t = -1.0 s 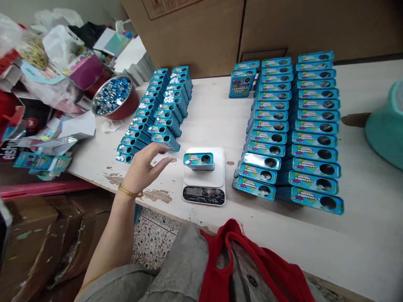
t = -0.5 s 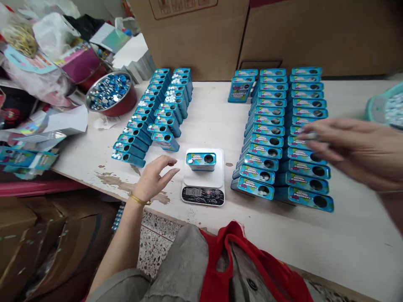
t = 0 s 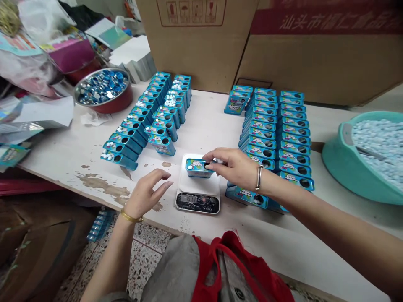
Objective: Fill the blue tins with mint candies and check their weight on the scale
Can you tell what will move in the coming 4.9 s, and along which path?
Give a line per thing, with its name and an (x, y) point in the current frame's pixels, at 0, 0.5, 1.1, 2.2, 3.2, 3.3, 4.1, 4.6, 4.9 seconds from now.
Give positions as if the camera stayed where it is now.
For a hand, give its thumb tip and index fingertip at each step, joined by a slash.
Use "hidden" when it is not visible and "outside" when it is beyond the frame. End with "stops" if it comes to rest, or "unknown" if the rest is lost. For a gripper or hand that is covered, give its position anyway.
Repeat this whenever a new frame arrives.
blue mint tin: (199, 167) (199, 167) (199, 167) (212, 132) (235, 109) stops
blue mint tin: (161, 144) (161, 144) (161, 144) (161, 144) (161, 139) (162, 141) (202, 168) stops
handful of white mint candies: hidden (234, 156) (213, 165) (313, 162) (282, 186) (274, 186) (264, 187) (236, 163) (222, 158)
left hand: (172, 183)/(172, 179) (167, 184)/(168, 181) (168, 186)/(168, 184) (217, 136)/(221, 126) (165, 150)/(163, 149) (168, 151)/(166, 150) (175, 162)/(172, 155) (165, 178)/(166, 176) (166, 179)/(167, 177)
right hand: (208, 166)/(203, 164) (221, 159)/(220, 159) (210, 164)/(215, 171) (310, 149)/(292, 154) (283, 178)/(273, 173) (276, 180)/(264, 176) (254, 188)/(246, 187) (220, 169)/(222, 167) (211, 167)/(209, 164)

